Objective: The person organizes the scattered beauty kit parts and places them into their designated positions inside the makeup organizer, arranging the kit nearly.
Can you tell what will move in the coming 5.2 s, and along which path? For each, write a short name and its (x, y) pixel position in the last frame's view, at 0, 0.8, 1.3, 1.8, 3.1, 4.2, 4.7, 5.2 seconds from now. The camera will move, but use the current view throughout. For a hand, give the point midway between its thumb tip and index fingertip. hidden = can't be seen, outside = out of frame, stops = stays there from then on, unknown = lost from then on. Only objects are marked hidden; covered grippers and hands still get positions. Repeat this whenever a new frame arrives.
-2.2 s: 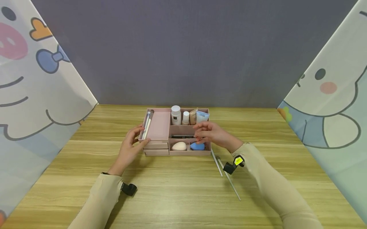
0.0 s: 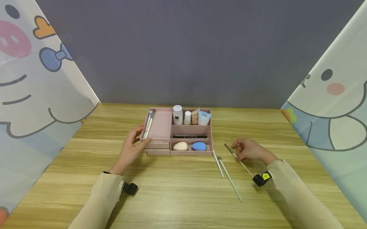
pale pink makeup brush with dark tip: (239, 161) (239, 161) (238, 159) (234, 153) (207, 139) (185, 131) (176, 127) (169, 125)
right hand: (235, 157) (237, 158) (235, 156) (231, 148) (203, 132) (183, 123) (175, 119) (169, 116)

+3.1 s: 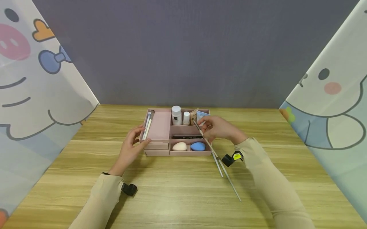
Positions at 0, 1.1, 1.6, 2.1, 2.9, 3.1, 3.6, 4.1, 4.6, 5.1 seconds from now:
pale pink makeup brush with dark tip: (205, 139) (184, 131) (175, 128) (168, 126) (160, 122) (158, 122) (155, 120) (155, 121) (150, 127) (152, 126)
right hand: (201, 132) (181, 123) (174, 119) (168, 117) (161, 114) (160, 114) (156, 112) (154, 116) stops

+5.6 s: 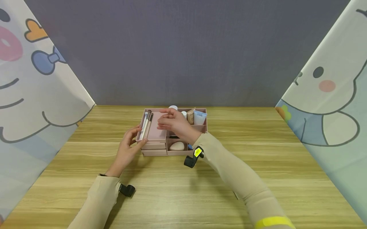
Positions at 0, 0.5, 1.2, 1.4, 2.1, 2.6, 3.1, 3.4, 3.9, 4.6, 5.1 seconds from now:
long white makeup brush with brown bristles: (236, 196) (236, 196) (236, 196) (236, 196) (236, 196) (236, 196) (236, 196) (229, 176) stops
right hand: (157, 116) (171, 121) (190, 131) (195, 134) (208, 144) (216, 153) (220, 166) (221, 170) (222, 170) (223, 169) (225, 168)

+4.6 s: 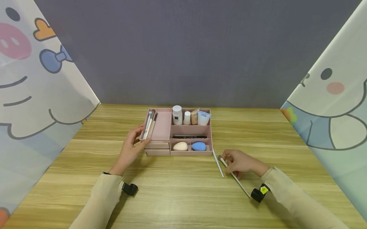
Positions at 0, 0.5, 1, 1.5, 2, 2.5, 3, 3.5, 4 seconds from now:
long white makeup brush with brown bristles: (235, 177) (235, 177) (232, 173) (227, 166) (220, 162) (210, 158) (201, 155) (191, 150) (183, 144)
right hand: (226, 170) (229, 169) (225, 165) (221, 157) (213, 152) (204, 148) (193, 144) (184, 139) (177, 132)

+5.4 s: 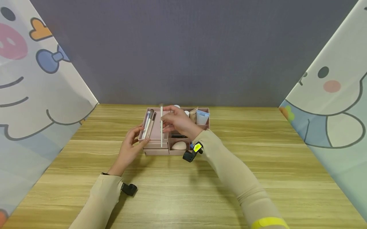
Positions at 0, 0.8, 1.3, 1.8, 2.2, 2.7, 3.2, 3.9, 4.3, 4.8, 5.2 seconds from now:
long white makeup brush with brown bristles: (162, 125) (158, 120) (156, 119) (156, 122) (154, 125) stops
right hand: (159, 113) (158, 109) (156, 109) (156, 114) (156, 113) (155, 114) (155, 113) (169, 116) (180, 121) (195, 131) (207, 139)

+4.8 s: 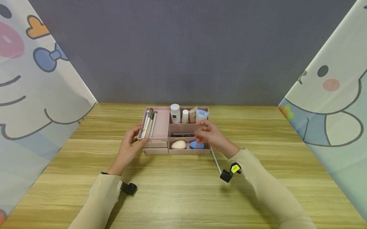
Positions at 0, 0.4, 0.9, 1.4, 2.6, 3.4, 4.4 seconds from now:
pale blue makeup brush: (216, 160) (216, 160) (216, 160) (216, 158) (220, 156) (220, 150) (198, 138)
right hand: (195, 130) (207, 138) (214, 151) (214, 159) (220, 160) (220, 153) (196, 141)

